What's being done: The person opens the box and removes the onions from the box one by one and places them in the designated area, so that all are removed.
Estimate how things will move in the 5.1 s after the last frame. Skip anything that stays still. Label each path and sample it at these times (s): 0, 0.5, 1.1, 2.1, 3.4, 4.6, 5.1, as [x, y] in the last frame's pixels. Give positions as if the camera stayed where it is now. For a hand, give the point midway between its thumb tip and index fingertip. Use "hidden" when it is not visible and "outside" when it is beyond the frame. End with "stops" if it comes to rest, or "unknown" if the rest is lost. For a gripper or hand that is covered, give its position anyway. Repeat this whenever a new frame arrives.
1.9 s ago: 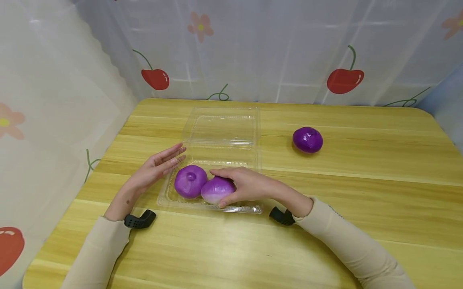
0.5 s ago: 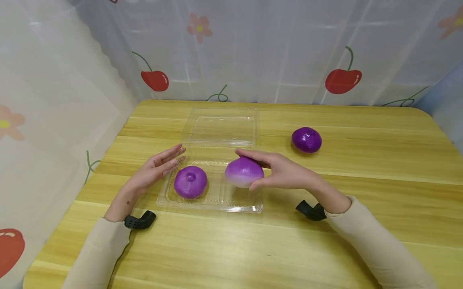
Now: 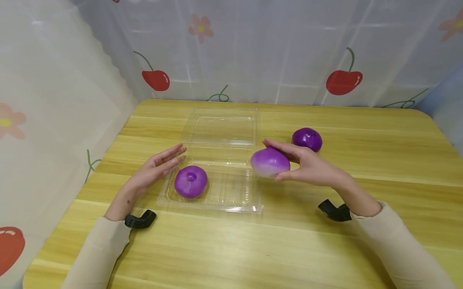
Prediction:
purple onion with white underside: [271, 163] [297, 155] [328, 139] [341, 140] [338, 149] stops
right hand: [271, 161] [299, 152] [331, 135] [344, 135] [342, 135] [341, 134] [329, 125]

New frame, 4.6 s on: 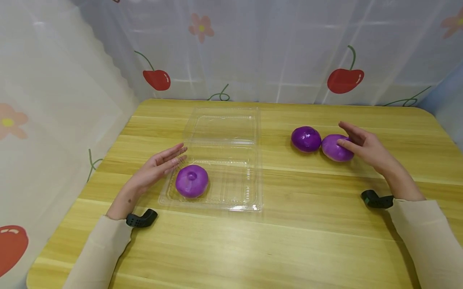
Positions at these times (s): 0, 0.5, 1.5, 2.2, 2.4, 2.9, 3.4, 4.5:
right hand: [342, 132] [330, 123] [221, 129] [182, 150] [184, 157] [187, 173] [189, 176] [189, 179]

